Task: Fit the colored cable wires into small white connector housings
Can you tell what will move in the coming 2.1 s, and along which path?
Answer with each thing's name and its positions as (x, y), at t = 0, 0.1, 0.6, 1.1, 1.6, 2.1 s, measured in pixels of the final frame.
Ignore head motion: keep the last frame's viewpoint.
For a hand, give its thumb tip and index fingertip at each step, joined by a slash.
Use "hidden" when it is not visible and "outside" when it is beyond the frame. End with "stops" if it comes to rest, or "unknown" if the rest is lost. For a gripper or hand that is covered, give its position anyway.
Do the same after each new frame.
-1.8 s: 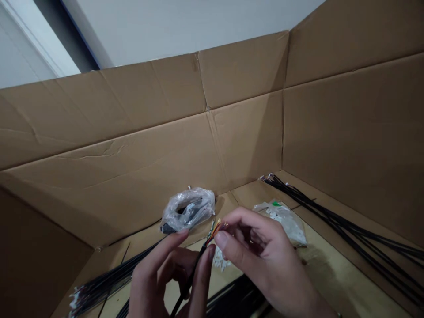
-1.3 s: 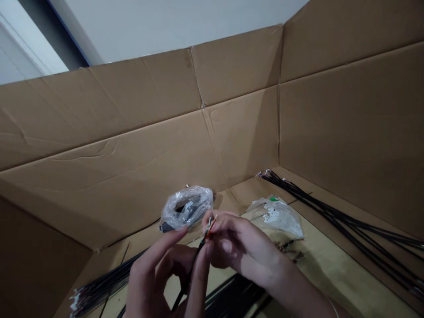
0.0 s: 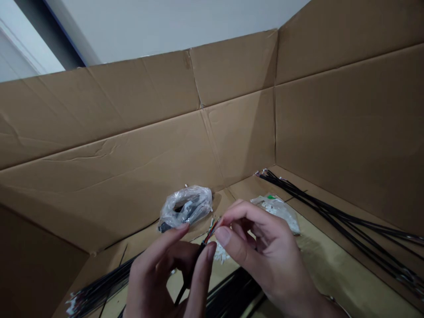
right hand: (213, 228)/(218, 238) (212, 228)/(218, 237) (214, 229)/(218, 238) (214, 232)/(216, 239) (209, 232)/(211, 234) (219, 221)/(219, 220)

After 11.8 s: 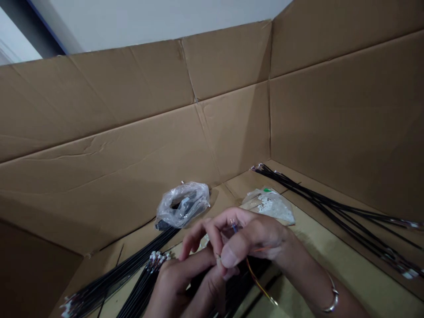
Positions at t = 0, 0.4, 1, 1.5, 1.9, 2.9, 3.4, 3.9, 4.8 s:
black cable with colored wires: (222, 258) (200, 225) (155, 206) (147, 212) (149, 212) (153, 212) (181, 212) (203, 213) (203, 213)
small white connector housing: hidden hidden hidden hidden hidden (203, 207) (219, 187) (224, 185) (225, 187)
right hand: (225, 270)/(224, 261) (225, 180)/(215, 177) (244, 192)/(289, 221) (242, 194)/(267, 220) (222, 247)/(220, 239) (200, 206)/(198, 208) (218, 184)/(213, 183) (225, 181)/(220, 182) (224, 184)/(221, 184)

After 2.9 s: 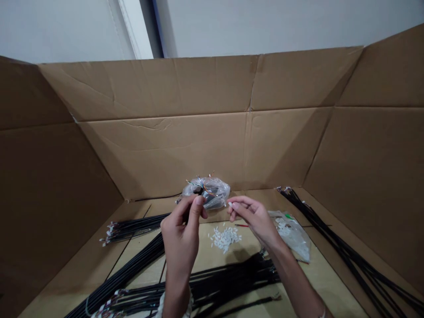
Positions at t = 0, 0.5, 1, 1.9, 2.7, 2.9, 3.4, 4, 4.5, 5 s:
black cable with colored wires: (200, 193) (221, 201) (237, 210) (237, 210) (238, 215) (235, 214) (229, 219) (230, 222) (228, 225) (231, 228)
small white connector housing: (231, 205) (259, 196) (265, 197) (265, 199) (261, 201) (259, 202) (251, 213) (251, 214) (251, 220) (255, 228)
left hand: (201, 198)/(204, 208) (218, 208)/(224, 216) (235, 216)/(237, 220) (235, 218)/(234, 220) (236, 222)/(239, 222) (238, 224)/(239, 222) (235, 214)/(237, 232) (239, 217)/(243, 219) (241, 221)/(241, 224) (245, 227)/(246, 230)
right hand: (230, 203)/(226, 204) (259, 194)/(256, 191) (266, 193)/(261, 193) (264, 196)/(263, 195) (261, 201)/(258, 200) (260, 201)/(257, 200) (249, 213)/(247, 211) (250, 215)/(246, 213) (244, 224)/(244, 216) (247, 231)/(247, 226)

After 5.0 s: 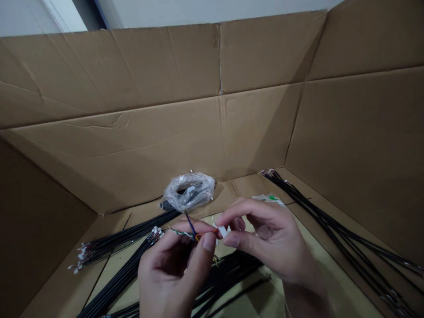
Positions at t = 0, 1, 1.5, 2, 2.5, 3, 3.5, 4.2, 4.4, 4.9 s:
black cable with colored wires: (195, 238) (191, 239) (191, 234) (192, 225) (197, 230) (203, 235) (204, 234) (208, 232) (208, 232) (218, 235)
small white connector housing: (223, 231) (217, 236) (219, 223) (220, 209) (227, 211) (231, 213) (231, 213) (231, 213) (230, 213) hidden
left hand: (215, 230)/(214, 235) (211, 226)/(209, 236) (209, 223)/(207, 223) (189, 228)/(152, 234) (195, 236)/(158, 252) (198, 243)/(170, 265) (203, 243)/(178, 260) (202, 243)/(188, 253) (202, 243)/(188, 248) (208, 246)/(216, 233)
right hand: (213, 237)/(213, 231) (211, 244)/(206, 234) (217, 230)/(214, 210) (218, 214)/(214, 204) (232, 237)/(230, 231) (229, 251)/(233, 264) (231, 241)/(235, 253) (234, 253)/(236, 257) (233, 241)/(235, 252) (245, 209)/(241, 218)

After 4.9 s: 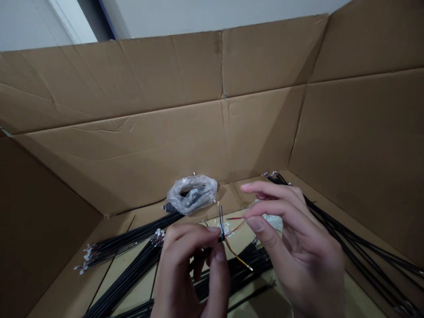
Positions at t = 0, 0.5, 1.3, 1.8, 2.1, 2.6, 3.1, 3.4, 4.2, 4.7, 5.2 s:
black cable with colored wires: (221, 238) (206, 240) (202, 239) (197, 238) (196, 238) (195, 238) (193, 236) (193, 236) (210, 228) (206, 225) (194, 226)
small white connector housing: hidden hidden (230, 229) (225, 232) (224, 231) (223, 233) (220, 232) (219, 232) (235, 211) (235, 220) (222, 213)
left hand: (211, 250)/(219, 236) (217, 241)/(226, 240) (208, 245)/(218, 244) (205, 241)/(212, 242) (204, 240)/(211, 243) (202, 241)/(207, 241) (205, 238)/(209, 237) (205, 238)/(208, 238) (216, 232)/(198, 215) (202, 231)/(184, 215) (194, 228)/(159, 221)
right hand: (248, 212)/(243, 221) (237, 228)/(233, 240) (227, 224)/(229, 242) (224, 226)/(226, 243) (223, 228)/(224, 243) (221, 228)/(220, 245) (214, 228)/(218, 245) (214, 228)/(218, 247) (236, 209)/(232, 216) (226, 234)/(225, 243) (221, 238)/(210, 239)

